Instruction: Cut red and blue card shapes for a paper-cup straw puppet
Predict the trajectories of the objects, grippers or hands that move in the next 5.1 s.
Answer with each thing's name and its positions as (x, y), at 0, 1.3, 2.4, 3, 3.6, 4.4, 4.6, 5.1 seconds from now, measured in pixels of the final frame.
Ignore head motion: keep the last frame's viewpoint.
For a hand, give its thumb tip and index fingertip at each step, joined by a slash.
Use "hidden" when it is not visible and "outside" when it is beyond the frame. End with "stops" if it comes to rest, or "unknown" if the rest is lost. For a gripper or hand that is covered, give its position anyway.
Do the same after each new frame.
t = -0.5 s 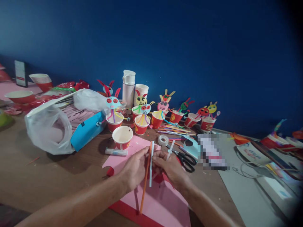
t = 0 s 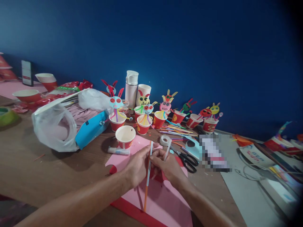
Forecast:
long orange straw: (147, 178) (144, 172) (142, 181) (141, 182) (139, 184) (141, 187) (142, 187) (144, 182)
light blue straw: (150, 164) (148, 159) (149, 167) (149, 168) (146, 172) (148, 180) (148, 180) (152, 172)
pale pink straw: (168, 150) (171, 152) (171, 151) (168, 147) (151, 167) (144, 179) (143, 180) (146, 174)
left hand: (152, 146)/(158, 145) (149, 144)/(151, 146) (157, 154)/(160, 158) (156, 153)/(157, 157) (154, 148)/(161, 160) (161, 163)/(159, 165) (162, 163)/(159, 165) (161, 158)/(162, 162)
right hand: (150, 157)/(154, 160) (175, 140)/(165, 142) (170, 143)/(162, 145) (171, 143)/(167, 146) (166, 147)/(160, 152) (159, 154)/(157, 150) (160, 153)/(157, 152) (164, 150)/(157, 144)

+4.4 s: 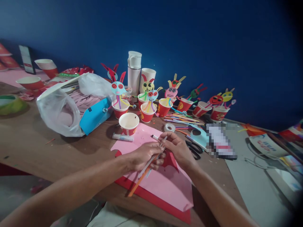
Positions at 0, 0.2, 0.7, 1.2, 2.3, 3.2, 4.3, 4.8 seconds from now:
long orange straw: (145, 170) (145, 170) (148, 166) (146, 165) (148, 167) (153, 169) (150, 171) (149, 173)
light blue straw: (151, 164) (151, 164) (155, 157) (154, 156) (155, 159) (160, 160) (158, 162) (157, 163)
pale pink straw: (148, 163) (147, 164) (150, 159) (148, 160) (149, 160) (155, 163) (151, 165) (150, 166)
left hand: (165, 149)/(163, 151) (166, 149)/(162, 150) (165, 144)/(166, 148) (165, 144)/(166, 148) (168, 146)/(167, 150) (171, 146)/(178, 152) (170, 148)/(176, 154) (170, 149)/(175, 156)
right hand: (163, 140)/(161, 137) (164, 139)/(161, 139) (169, 137)/(161, 131) (170, 137)/(161, 134) (169, 141)/(159, 137) (167, 141)/(161, 144) (166, 142)/(162, 150) (165, 142)/(161, 148)

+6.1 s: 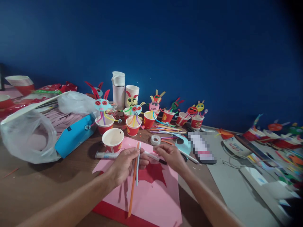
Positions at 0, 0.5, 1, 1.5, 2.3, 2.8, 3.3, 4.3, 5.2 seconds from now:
long orange straw: (134, 180) (133, 177) (133, 179) (132, 179) (133, 179) (134, 178) (134, 179) (134, 183) (134, 186)
light blue straw: (138, 164) (138, 165) (138, 165) (138, 165) (138, 163) (138, 164) (139, 166) (139, 171) (139, 174)
pale pink straw: (130, 173) (131, 172) (131, 173) (130, 173) (131, 173) (130, 172) (130, 173) (132, 176) (131, 180)
pale pink straw: hidden hidden (163, 127) (183, 119) (177, 140) (167, 150) (159, 163) (136, 174) (136, 179)
left hand: (142, 150)/(143, 152) (141, 149)/(145, 154) (141, 150)/(145, 155) (141, 150)/(144, 154) (140, 150)/(143, 152) (140, 151)/(143, 152) (140, 152)/(144, 153) (142, 153)/(147, 155) (145, 158)/(149, 160)
right hand: (158, 147)/(155, 149) (162, 132)/(161, 132) (168, 127)/(168, 127) (188, 113)/(187, 111) (184, 138)/(186, 135) (176, 142)/(177, 139) (165, 149)/(164, 146) (144, 148)/(145, 151) (145, 148)/(145, 153)

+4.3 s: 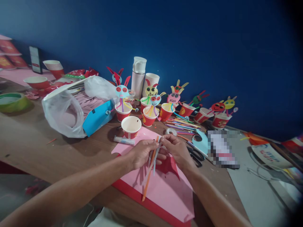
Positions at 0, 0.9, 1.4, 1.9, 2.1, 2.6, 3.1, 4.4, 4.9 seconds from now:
long orange straw: (150, 169) (150, 172) (150, 171) (156, 176) (154, 179) (154, 174) (156, 174) (153, 171) (151, 171)
light blue straw: (155, 160) (155, 162) (156, 159) (160, 162) (159, 164) (158, 168) (159, 162) (174, 159) hidden
pale pink straw: (148, 163) (147, 166) (147, 165) (151, 170) (150, 171) (151, 165) (153, 165) (148, 162) (148, 164)
pale pink straw: (152, 161) (152, 166) (152, 164) (153, 172) (152, 172) (153, 167) (156, 166) (155, 169) (150, 166)
left hand: (159, 144)/(164, 146) (163, 148)/(166, 151) (163, 148)/(166, 152) (164, 151)/(163, 157) (162, 155)/(166, 157) (165, 149)/(166, 154) (167, 149)/(168, 153) (162, 146)/(163, 147) (159, 145)/(162, 146)
right hand: (162, 139)/(162, 141) (162, 139)/(162, 144) (163, 139)/(162, 143) (162, 141)/(165, 144) (162, 141)/(165, 145) (165, 138)/(163, 143) (163, 139)/(164, 144) (190, 138)/(184, 138) (207, 127)/(205, 125)

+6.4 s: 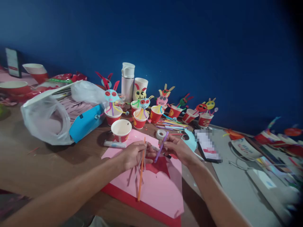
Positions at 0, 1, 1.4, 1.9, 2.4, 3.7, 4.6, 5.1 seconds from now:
long orange straw: (142, 169) (141, 169) (141, 170) (141, 169) (141, 171) (139, 173) (139, 181) (140, 181)
pale pink straw: (136, 164) (136, 165) (136, 165) (136, 165) (136, 166) (135, 165) (137, 173) (138, 173)
pale pink straw: (141, 164) (139, 165) (139, 166) (139, 165) (139, 167) (139, 167) (141, 174) (141, 174)
purple straw: (161, 147) (148, 155) (148, 155) (148, 154) (148, 154) (173, 130) hidden hidden
left hand: (148, 146)/(150, 146) (151, 146)/(150, 147) (150, 147)/(150, 147) (149, 147)/(150, 147) (149, 147)/(150, 148) (150, 148)/(153, 148) (154, 154)/(158, 157) (155, 155)/(158, 159)
right hand: (163, 143)/(163, 142) (149, 149)/(153, 154) (149, 148)/(154, 153) (149, 147)/(153, 152) (149, 148)/(153, 152) (180, 131)/(176, 130) (161, 153)/(160, 138) (161, 155)/(160, 140)

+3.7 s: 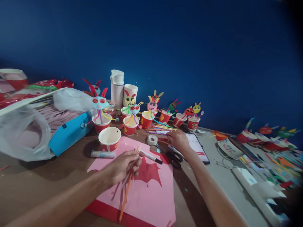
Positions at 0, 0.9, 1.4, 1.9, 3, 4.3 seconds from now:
long orange straw: (128, 184) (127, 194) (128, 194) (128, 196) (130, 204) (129, 188)
pale pink straw: (124, 177) (125, 185) (126, 186) (124, 189) (128, 196) (127, 179)
pale pink straw: (127, 178) (129, 186) (130, 186) (127, 190) (132, 198) (130, 181)
left hand: (139, 156)/(143, 156) (143, 163)/(147, 165) (144, 164)/(147, 167) (144, 165)/(148, 168) (149, 170)/(151, 177) (143, 156)/(145, 163)
right hand: (169, 136)/(166, 135) (151, 161)/(149, 145) (151, 162)/(150, 146) (150, 162)/(148, 148) (147, 161)/(148, 168) (154, 152)/(149, 158)

